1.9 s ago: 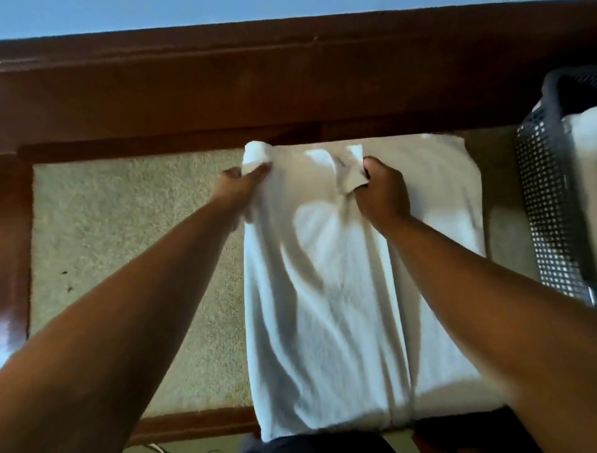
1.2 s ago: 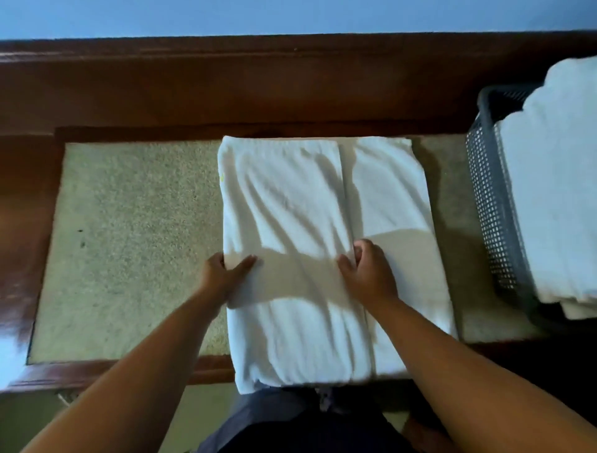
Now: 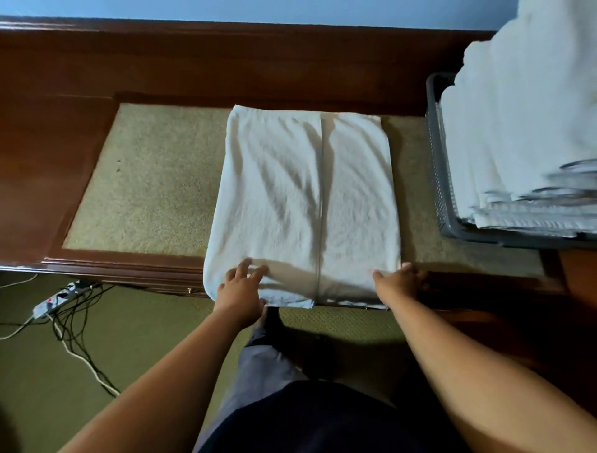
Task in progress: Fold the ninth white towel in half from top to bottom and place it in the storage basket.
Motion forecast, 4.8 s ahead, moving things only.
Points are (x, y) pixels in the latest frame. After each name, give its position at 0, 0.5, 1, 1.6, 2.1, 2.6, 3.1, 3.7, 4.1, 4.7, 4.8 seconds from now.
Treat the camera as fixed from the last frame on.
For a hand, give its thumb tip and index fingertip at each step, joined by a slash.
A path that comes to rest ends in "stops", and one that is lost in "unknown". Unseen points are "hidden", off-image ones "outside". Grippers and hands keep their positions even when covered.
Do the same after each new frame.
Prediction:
white towel with gold lettering: (308, 207) (299, 208) (270, 198) (274, 197) (274, 199) (270, 198) (273, 197) (275, 198) (269, 203) (263, 238) (260, 239)
left hand: (265, 299)/(267, 266) (249, 281)/(259, 265) (249, 267)/(241, 273) (255, 270)/(246, 271) (253, 264)/(244, 270) (267, 200)/(264, 176) (256, 108)/(255, 122) (239, 163)/(230, 173) (228, 260)/(220, 263) (211, 355)/(198, 352) (228, 364)/(197, 328)
right hand: (375, 273)/(402, 273) (350, 279)/(359, 274) (264, 319)/(265, 295) (311, 307)/(314, 314) (325, 330)/(329, 332) (277, 241)/(286, 221) (286, 147)/(293, 127) (295, 166)/(313, 172) (299, 267)/(315, 271) (294, 346)/(301, 349) (282, 342)/(300, 332)

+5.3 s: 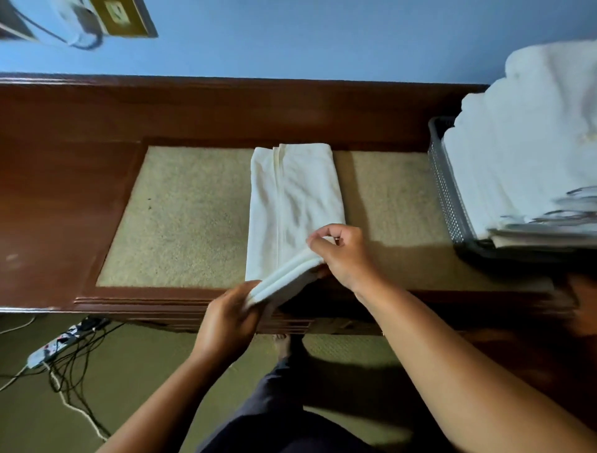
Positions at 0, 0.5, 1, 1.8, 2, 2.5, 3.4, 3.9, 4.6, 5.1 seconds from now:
white towel with gold lettering: (294, 224) (291, 183) (300, 197) (298, 124) (296, 194) (297, 193) outside outside outside (584, 113)
left hand: (262, 302)/(266, 289) (273, 143)/(276, 142) (267, 140)/(258, 128) (250, 129)/(249, 121) (230, 238)/(255, 216) (271, 204)/(274, 208) outside outside/(571, 120) outside outside
right hand: (309, 237)/(309, 242) (334, 143)/(338, 134) (322, 137)/(336, 152) (344, 144)/(349, 127) (355, 247)/(340, 222) (332, 202)/(333, 206) outside outside outside outside

